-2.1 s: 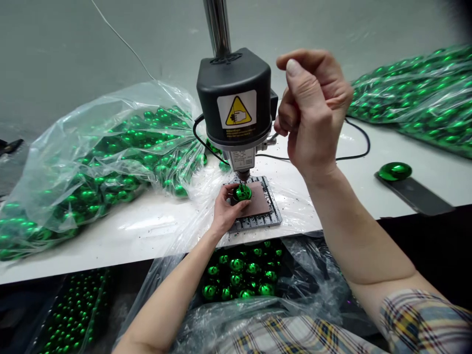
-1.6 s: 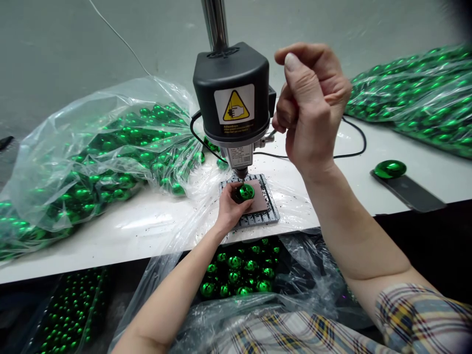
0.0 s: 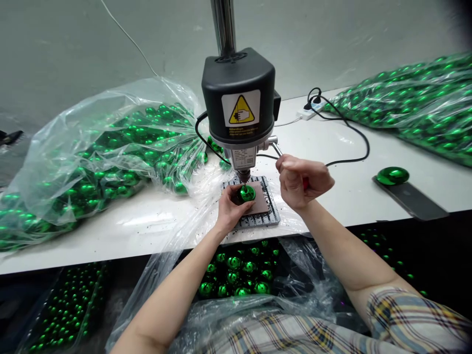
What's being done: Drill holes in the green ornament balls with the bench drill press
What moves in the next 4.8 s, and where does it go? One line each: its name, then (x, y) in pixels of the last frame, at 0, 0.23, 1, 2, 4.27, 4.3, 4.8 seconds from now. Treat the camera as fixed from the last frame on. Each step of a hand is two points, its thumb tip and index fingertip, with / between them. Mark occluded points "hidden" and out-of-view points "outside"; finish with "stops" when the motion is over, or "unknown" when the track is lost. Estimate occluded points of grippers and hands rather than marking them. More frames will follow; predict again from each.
green ornament ball: hidden hidden hidden (236, 195) (247, 193) (245, 194) hidden
drill press lever with red knob: (302, 181) (306, 145) (293, 102) (298, 102) (306, 138) (304, 125) (290, 103)
left hand: (254, 201)/(243, 188) (253, 201)/(241, 188) (230, 164)/(225, 156) (242, 202)/(231, 186) (253, 201)/(243, 187) (252, 201)/(242, 187) (209, 169)/(213, 166)
right hand: (280, 179)/(268, 171) (296, 117)/(294, 110) (285, 46)/(282, 60) (291, 46)/(286, 64) (292, 86)/(289, 83) (292, 86)/(289, 83) (280, 63)/(282, 54)

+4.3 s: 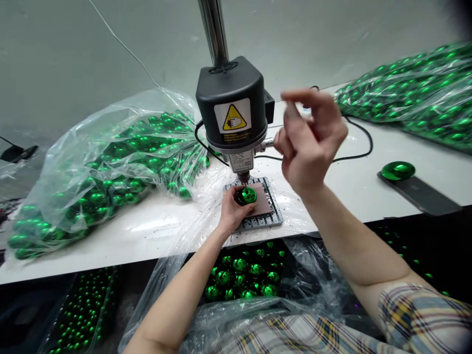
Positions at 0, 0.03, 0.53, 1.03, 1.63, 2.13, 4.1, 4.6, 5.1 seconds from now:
green ornament ball: hidden hidden hidden (206, 158) (224, 191) (236, 188) (248, 195) stops
drill press lever with red knob: (299, 141) (295, 129) (281, 108) (281, 106) (282, 105) (284, 105) (305, 151) stops
left hand: (255, 203)/(244, 189) (254, 203)/(244, 190) (210, 173)/(215, 170) (213, 161)/(207, 152) (223, 192)/(216, 184) (236, 190)/(229, 180) (256, 201)/(245, 189) stops
right hand: (280, 93)/(278, 90) (280, 93)/(278, 90) (268, 72)/(269, 64) (266, 69)/(268, 67) (268, 56)/(271, 69) (270, 57)/(274, 70) (277, 127)/(274, 123) unknown

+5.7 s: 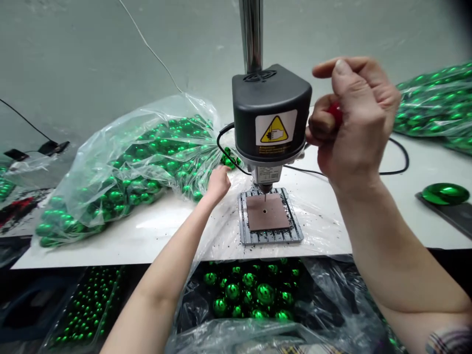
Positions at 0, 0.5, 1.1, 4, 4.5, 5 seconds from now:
green ornament ball: hidden hidden (261, 207) (265, 220) (301, 296) (301, 296)
drill press lever with red knob: (333, 115) (332, 113) (339, 110) (331, 111) (330, 108) (328, 107)
right hand: (334, 63)/(321, 80) (329, 64)/(319, 82) (345, 44)/(324, 85) (332, 65)/(332, 56) (328, 66)/(319, 60) (323, 71)/(312, 69)

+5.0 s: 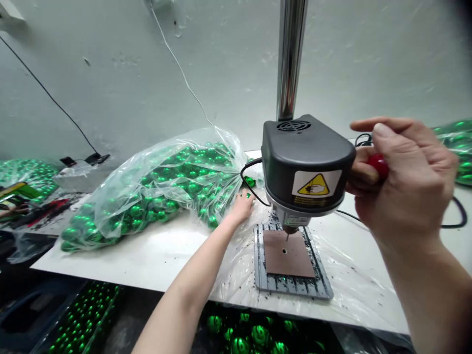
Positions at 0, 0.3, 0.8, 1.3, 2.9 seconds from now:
green ornament ball: (247, 195) (242, 218) (273, 239) (284, 243) (289, 243)
drill press lever with red knob: (377, 165) (378, 166) (382, 163) (386, 165) (396, 210)
left hand: (259, 198)/(258, 192) (238, 210)/(240, 210) (279, 242)/(267, 228) (291, 253)/(280, 232) (298, 254)/(285, 233)
right hand: (370, 132)/(359, 130) (378, 131)/(364, 133) (383, 122)/(369, 136) (390, 120)/(373, 138) (391, 166)/(373, 167)

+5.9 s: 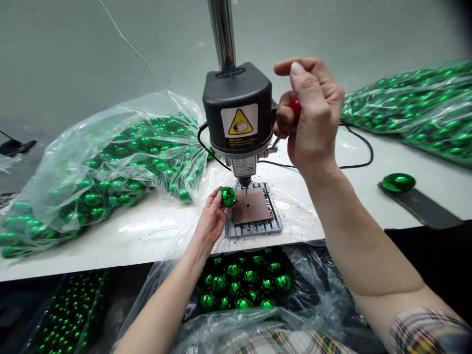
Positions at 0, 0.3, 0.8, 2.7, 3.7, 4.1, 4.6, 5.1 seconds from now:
green ornament ball: (228, 197) (240, 197) (249, 201) (238, 235) hidden hidden hidden hidden
drill press lever with red knob: (294, 107) (294, 107) (295, 109) (294, 118) (291, 116) (284, 123) (285, 123) (287, 120)
clear plastic bag of green balls: (112, 172) (112, 172) (112, 172) (112, 172) (102, 172) (119, 178) (117, 174) (114, 175)
left hand: (224, 192)/(221, 189) (245, 201)/(234, 191) (256, 206)/(246, 193) (243, 221)/(233, 214) (195, 166)/(189, 169) (116, 181)/(84, 179) (64, 157)/(72, 159) unknown
right hand: (292, 59)/(280, 77) (293, 55)/(284, 77) (298, 53)/(284, 77) (281, 78)/(277, 73) (283, 82)/(278, 80) (278, 95)/(273, 82) (276, 92)/(273, 83) (279, 89)/(274, 84)

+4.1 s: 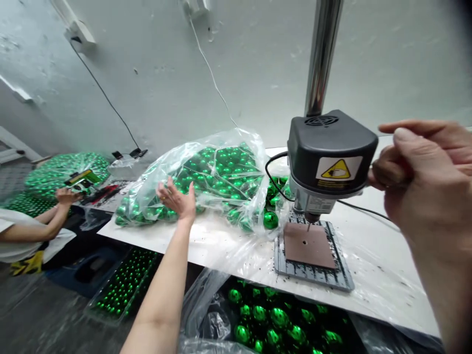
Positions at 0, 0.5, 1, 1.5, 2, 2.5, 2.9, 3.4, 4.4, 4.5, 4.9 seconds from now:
green ornament ball: hidden hidden hidden hidden hidden hidden hidden (249, 190) (279, 229) (283, 228) (297, 227)
drill press lever with red knob: (395, 169) (397, 170) (400, 167) (400, 166) (402, 166) (402, 164) (402, 164) (406, 163) stops
left hand: (195, 186)/(178, 180) (172, 164)/(176, 165) unknown
right hand: (389, 141)/(386, 130) (388, 139)/(386, 131) (393, 136)/(386, 132) (394, 134)/(386, 132) (398, 134)/(389, 132) (398, 134)/(391, 132) (397, 131)/(390, 133) (399, 129)/(390, 132) (411, 123)/(400, 133) (412, 124)/(403, 134) (407, 123)/(391, 131)

